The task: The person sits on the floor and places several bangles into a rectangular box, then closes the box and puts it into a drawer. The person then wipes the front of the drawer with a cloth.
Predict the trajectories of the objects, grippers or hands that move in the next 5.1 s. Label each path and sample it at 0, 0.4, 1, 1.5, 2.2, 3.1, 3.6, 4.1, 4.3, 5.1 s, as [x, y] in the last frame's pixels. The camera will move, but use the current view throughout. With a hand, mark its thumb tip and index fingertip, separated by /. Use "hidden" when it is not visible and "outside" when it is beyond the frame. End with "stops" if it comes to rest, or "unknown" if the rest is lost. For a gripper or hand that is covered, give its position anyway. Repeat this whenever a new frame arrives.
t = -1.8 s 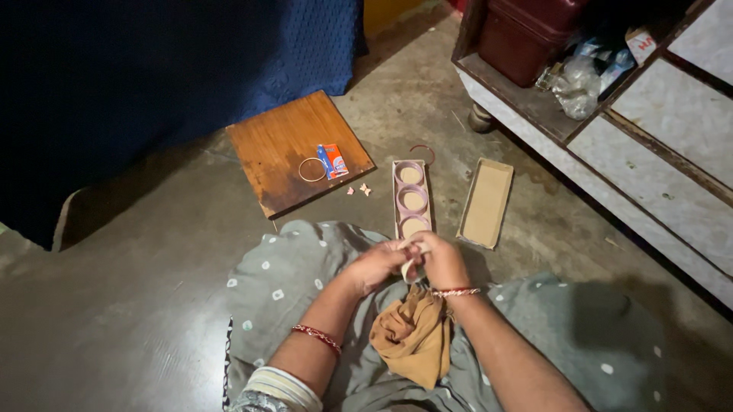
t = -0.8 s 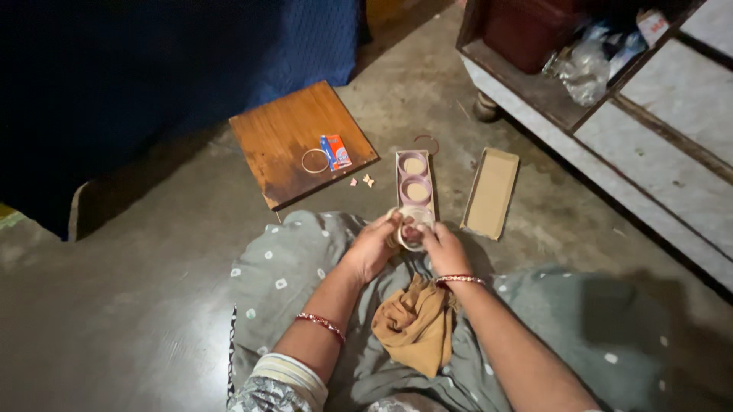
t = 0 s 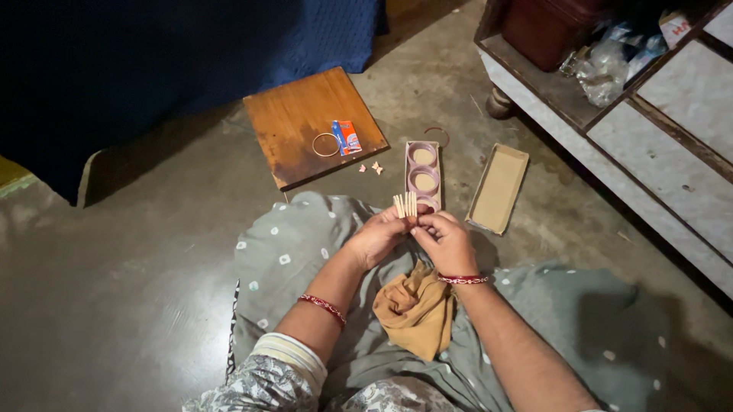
bunch of cream bangles: [405, 206] [408, 208] [365, 182] [357, 187] [366, 188] [371, 188] [373, 188] [397, 183] [402, 188] [379, 193]
small set of cream bangles: hidden hidden [457, 176] [424, 206] stops
left hand: [412, 221]/[425, 209] [414, 224]/[428, 211] [378, 197]/[390, 187] [373, 190]/[378, 185] [382, 193]/[388, 189] [385, 193]/[392, 189] [386, 194]/[395, 191] [399, 201]/[415, 187] [405, 208]/[422, 191] [392, 204]/[402, 191]
right hand: [415, 230]/[419, 222] [416, 232]/[418, 223] [456, 198]/[462, 195] [423, 222]/[430, 221] [417, 222]/[422, 223] [419, 221]/[430, 199] [419, 224]/[430, 200] [423, 208]/[435, 190] [417, 213]/[419, 204] [442, 205]/[443, 203]

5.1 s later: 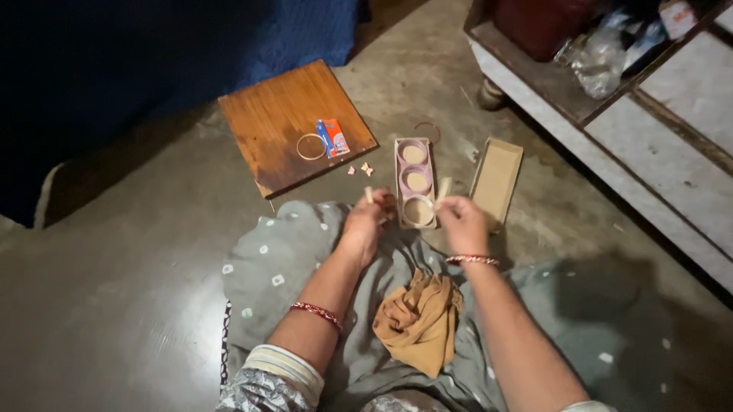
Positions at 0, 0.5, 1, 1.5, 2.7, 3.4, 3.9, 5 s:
bunch of cream bangles: [370, 197] [358, 198] [365, 199] [368, 198] [369, 198] [380, 197] [419, 229] [461, 177]
small set of cream bangles: [443, 191] [419, 206] stops
left hand: [384, 208]/[394, 193] [372, 201]/[378, 190] [377, 204]/[384, 194] [380, 204]/[388, 195] [383, 204]/[392, 198] [389, 204]/[400, 204] [413, 225]/[417, 232] [420, 221]/[429, 203]
right hand: [436, 206]/[437, 204] [421, 224]/[423, 229] [415, 226]/[421, 206] [415, 225]/[426, 197] [411, 221]/[424, 190] [420, 216]/[437, 191] [426, 233]/[420, 232] [456, 193]/[462, 189]

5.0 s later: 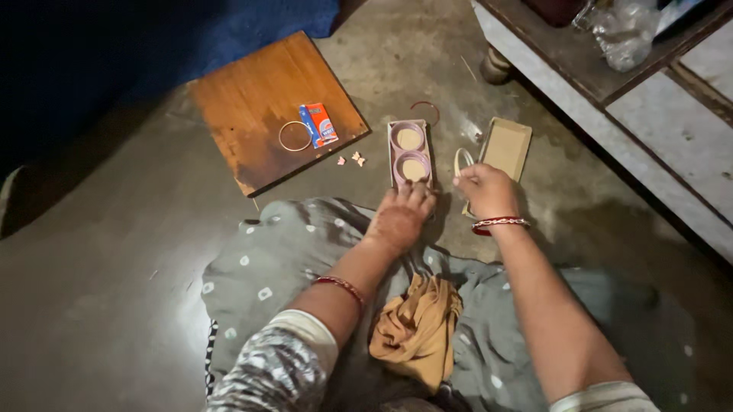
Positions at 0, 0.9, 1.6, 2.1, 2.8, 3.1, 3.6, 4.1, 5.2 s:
bunch of cream bangles: [463, 164] [443, 179] [411, 169] [424, 142] [408, 136] stops
left hand: [419, 214]/[428, 194] [417, 215]/[423, 193] [406, 225]/[402, 221] [414, 196]/[406, 170] [426, 208]/[415, 182] [425, 207]/[415, 180] [422, 197]/[416, 171] [379, 162]/[394, 171] [302, 154]/[300, 152]
right hand: [457, 182]/[464, 177] [438, 192]/[442, 190] [419, 183]/[421, 186] [427, 161]/[427, 157] [413, 153]/[413, 149] [413, 151]/[412, 148] [420, 142]/[419, 133] [409, 213]/[401, 182] [399, 193]/[403, 174]

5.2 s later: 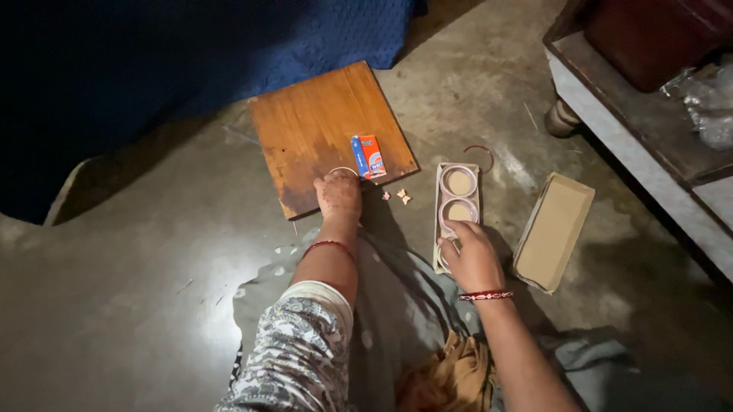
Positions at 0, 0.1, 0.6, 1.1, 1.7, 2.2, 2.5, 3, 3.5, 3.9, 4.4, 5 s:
yellow printed box lid: [553, 232] [553, 232] [553, 232] [553, 232] [553, 232] [553, 232] [553, 232] [553, 232] [553, 232] [556, 228] [450, 249] [425, 287]
single cream bangle: [341, 175] [340, 174] [440, 272] [446, 284] [506, 245] [479, 255] [475, 254] [457, 252] [456, 252] [453, 249] hidden hidden
left hand: [346, 181]/[344, 178] [346, 176]/[344, 174] [428, 267]/[431, 261] [424, 270]/[425, 266] [429, 280]/[423, 277] [434, 256]/[433, 237] [436, 251]/[436, 238] [435, 242]/[432, 237] [433, 246]/[434, 238] [436, 246]/[431, 229] [535, 402]/[533, 333] [500, 366]/[500, 306]
right hand: [442, 240]/[449, 221] [445, 240]/[451, 220] [452, 277]/[451, 272] [464, 288]/[464, 276] [527, 230]/[530, 228] [493, 244]/[495, 244] [488, 243]/[492, 244] [469, 243]/[472, 238] [469, 245]/[472, 240] [508, 240]/[533, 233] [519, 269]/[498, 268] [505, 335]/[475, 294]

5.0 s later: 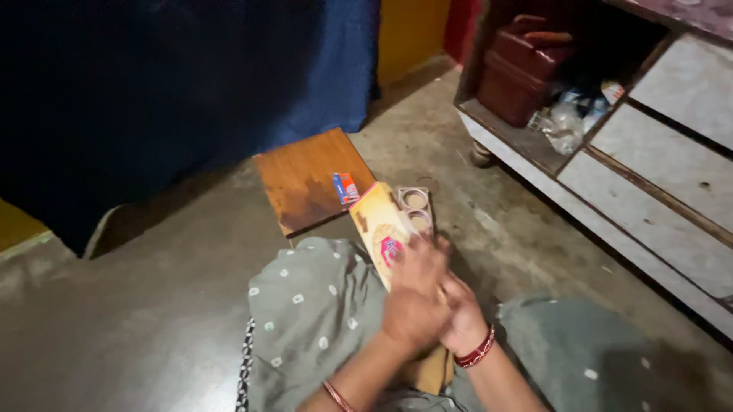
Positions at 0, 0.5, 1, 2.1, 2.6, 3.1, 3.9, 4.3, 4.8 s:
yellow printed box lid: [391, 244] [413, 245] [505, 206] [435, 214] [423, 216] stops
left hand: [449, 294]/[438, 243] [406, 235]/[400, 224] [457, 276]/[461, 287] [410, 226]/[414, 243] [411, 222]/[418, 241] [414, 226]/[420, 248] [418, 241]/[414, 249] [423, 253]/[416, 255] [434, 244]/[428, 226]
right hand: [450, 273]/[428, 253] [448, 267]/[444, 258] [482, 247]/[522, 217] [427, 235]/[452, 214] [425, 239]/[438, 216] [425, 247]/[434, 219] [422, 274]/[447, 238] [421, 277]/[441, 240] [430, 271]/[437, 243]

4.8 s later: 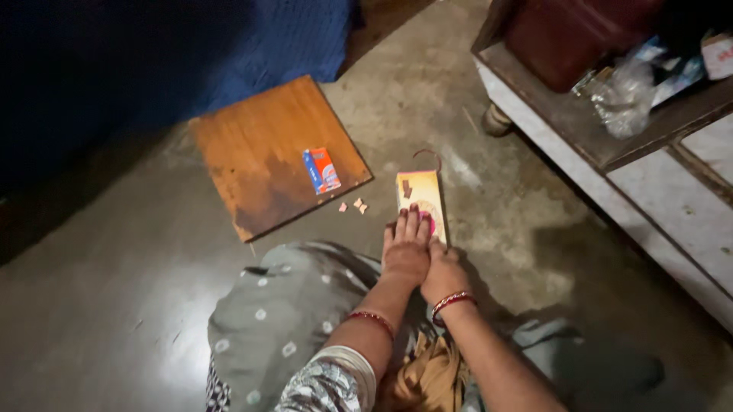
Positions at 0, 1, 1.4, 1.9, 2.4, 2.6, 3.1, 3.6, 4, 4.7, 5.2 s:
yellow printed box lid: [421, 215] [419, 222] [432, 222] [468, 263] [518, 291] [529, 300] [503, 246] [482, 180] [634, 96] [686, 53] [677, 62]
left hand: [433, 240]/[425, 214] [420, 250]/[409, 246] [424, 251]/[426, 246] [447, 295]/[431, 287] [490, 319]/[467, 304] [496, 326]/[473, 310] [456, 282]/[464, 262] [442, 219]/[445, 203] [579, 138]/[560, 120] [636, 62]/[625, 56] [601, 78]/[581, 87]
right hand: [427, 271]/[436, 236] [406, 278]/[436, 235] [439, 247]/[461, 239] [486, 262]/[476, 268] [569, 261]/[530, 248] [611, 255]/[571, 237] [588, 189]/[571, 187] [503, 190]/[486, 184] [599, 159]/[582, 152] [683, 73]/[659, 77] [674, 85]/[674, 92]

